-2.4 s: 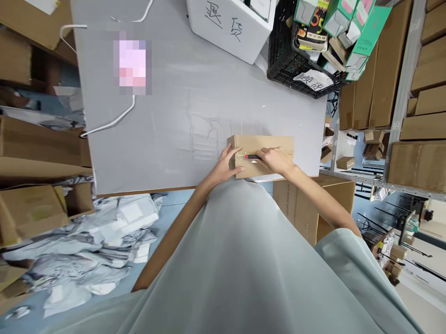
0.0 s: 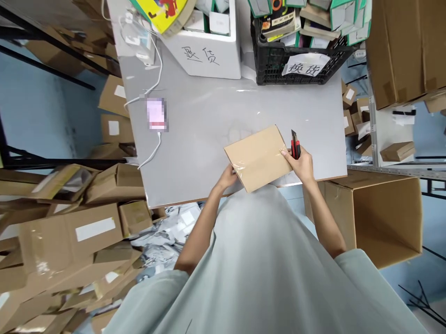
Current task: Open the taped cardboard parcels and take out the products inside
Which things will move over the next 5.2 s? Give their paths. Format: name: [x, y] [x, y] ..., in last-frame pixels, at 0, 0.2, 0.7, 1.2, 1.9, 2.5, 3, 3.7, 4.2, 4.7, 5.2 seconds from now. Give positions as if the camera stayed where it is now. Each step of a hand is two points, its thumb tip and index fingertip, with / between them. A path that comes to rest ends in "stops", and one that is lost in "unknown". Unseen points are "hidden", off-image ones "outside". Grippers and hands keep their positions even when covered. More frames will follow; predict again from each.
brown cardboard parcel: [258, 159] [259, 159] [256, 160] [259, 158] [259, 161] [256, 157] [255, 155] [254, 156] [257, 156] [228, 168] [220, 166]
red and black utility knife: [295, 146] [297, 148] [252, 178] [240, 176] [240, 181] [296, 179] [293, 159] [290, 154] [315, 167] [297, 165] [298, 172]
left hand: [245, 168]/[241, 156] [225, 154]/[222, 145] [228, 160]/[228, 149] [232, 159]/[232, 148] [232, 157]/[231, 148] [267, 158]/[268, 146] [281, 161]/[283, 145] [282, 162]/[284, 148] [278, 160]/[282, 147] [216, 174]/[195, 152] [184, 172]/[187, 166]
right hand: [283, 149]/[288, 152] [284, 149]/[290, 151] [251, 182]/[251, 171] [242, 183]/[245, 172] [247, 193]/[247, 183] [294, 184]/[295, 172] [293, 163]/[292, 152] [292, 163]/[292, 155] [313, 169]/[311, 166] [296, 167]/[297, 165] [258, 156]/[251, 160]

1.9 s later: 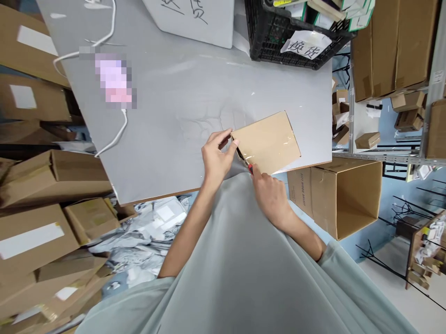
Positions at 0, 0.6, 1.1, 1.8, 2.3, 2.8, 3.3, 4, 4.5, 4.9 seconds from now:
brown cardboard parcel: [268, 145] [262, 141] [257, 140] [256, 141] [260, 141] [227, 154] [217, 152] [249, 141] [248, 149] [246, 145]
red and black utility knife: [249, 166] [311, 161] [309, 140] [306, 136] [323, 150] [293, 151] [295, 156] stops
left hand: [240, 140]/[235, 130] [278, 142]/[277, 129] [288, 145]/[289, 130] [289, 146]/[290, 132] [285, 144]/[288, 131] [221, 159]/[193, 134] [178, 157]/[175, 151] [225, 149]/[214, 136] [220, 158]/[213, 164] [221, 171]/[210, 158]
right hand: [257, 178]/[254, 168] [303, 167]/[301, 156] [299, 147]/[296, 137] [299, 147]/[297, 139] [316, 154]/[311, 151] [291, 153]/[291, 152] [261, 141]/[250, 145] [277, 153]/[277, 138] [278, 138]/[277, 133] [277, 121]/[278, 130]

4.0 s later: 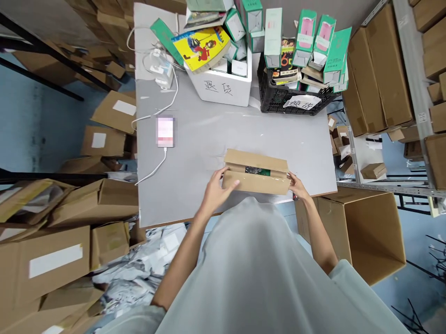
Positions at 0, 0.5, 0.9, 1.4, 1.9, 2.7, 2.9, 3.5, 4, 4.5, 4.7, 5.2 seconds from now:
green and pink product box: [264, 172] [264, 172] [264, 172] [264, 172] [265, 178] [261, 175] [265, 174] [264, 182] [264, 183] [260, 183] [268, 176] [306, 164]
left hand: [236, 180]/[229, 169] [231, 187]/[225, 193] [231, 199]/[223, 187] [232, 199]/[225, 188] [248, 188]/[250, 172] [251, 181]/[260, 169] [252, 184]/[255, 165] [231, 182]/[235, 171] [234, 182]/[236, 164] [241, 174]/[238, 168] [250, 169]/[244, 162] [269, 166]/[262, 160]
right hand: [280, 183]/[282, 170] [281, 170]/[281, 165] [280, 156]/[282, 163] [278, 159]/[283, 158] [271, 185]/[281, 171] [282, 182]/[279, 171] [285, 177]/[287, 164] [288, 174]/[282, 160] [288, 181]/[285, 164] [292, 188]/[280, 173] [298, 184]/[288, 173] [313, 174]/[313, 174]

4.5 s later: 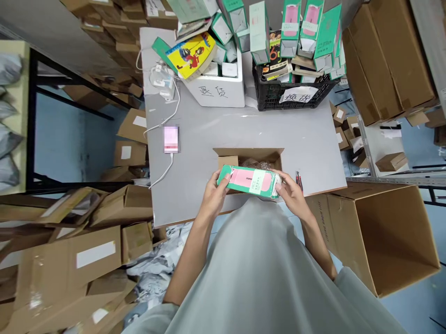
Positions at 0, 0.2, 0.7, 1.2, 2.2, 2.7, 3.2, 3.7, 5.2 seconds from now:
brown cardboard parcel: [249, 167] [249, 167] [249, 167] [249, 167] [142, 200] [150, 194] stops
green and pink product box: [249, 181] [257, 174] [305, 159] [289, 164] [288, 165] [288, 165] [287, 162] [270, 168] [254, 184]
left hand: [229, 173]/[229, 167] [237, 167]/[235, 161] [254, 162]/[250, 157] [208, 182]/[206, 182] [112, 241]/[121, 234] [233, 164]/[228, 155] [301, 169]/[291, 164] [275, 176]/[267, 166] [245, 203]/[248, 185]
right hand: [277, 184]/[269, 169] [286, 180]/[279, 168] [312, 169]/[314, 169] [290, 173]/[296, 172] [193, 179]/[195, 177] [278, 175]/[277, 173] [295, 181]/[293, 176] [287, 170]/[286, 169] [263, 160]/[259, 158]

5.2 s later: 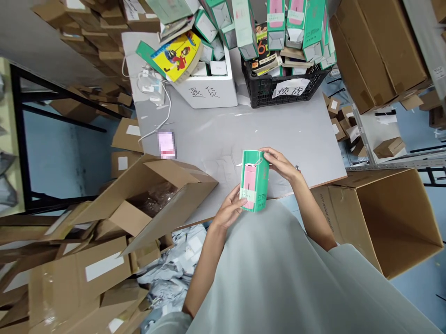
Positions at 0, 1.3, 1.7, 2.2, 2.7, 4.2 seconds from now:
left hand: [247, 200]/[248, 183] [254, 194]/[251, 185] [249, 199]/[253, 187] [252, 194]/[250, 181] [254, 197]/[248, 177] [247, 203]/[253, 190]
right hand: [261, 156]/[257, 155] [254, 159]/[259, 156] [257, 162]/[258, 155] [254, 163]/[259, 156] [256, 162]/[261, 156] [263, 167]/[260, 158]

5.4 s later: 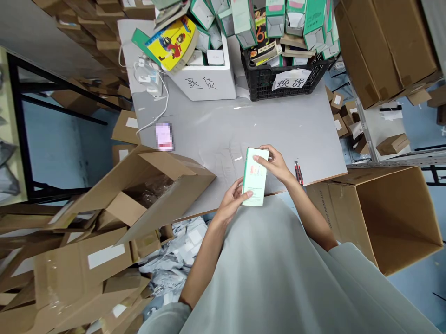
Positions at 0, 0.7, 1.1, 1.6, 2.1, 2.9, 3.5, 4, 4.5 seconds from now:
brown cardboard parcel: [146, 191] [146, 191] [146, 191] [146, 191] [146, 191] [146, 191] [146, 191] [140, 199] hidden
green and pink product box: [255, 177] [244, 169] [245, 156] [246, 144] [252, 66] [256, 10] stops
left hand: [252, 192]/[248, 177] [244, 186]/[249, 180] [241, 163]/[235, 154] [244, 148]/[236, 139] [249, 63]/[244, 58] [240, 166]/[239, 168] [151, 246]/[160, 242] [95, 262]/[115, 244] unknown
right hand: [253, 157]/[258, 152] [251, 164]/[247, 152] [251, 155]/[250, 146] [251, 149]/[251, 137] [255, 68]/[260, 58] [261, 155]/[258, 160] [229, 174]/[232, 173] [161, 191]/[172, 183] outside

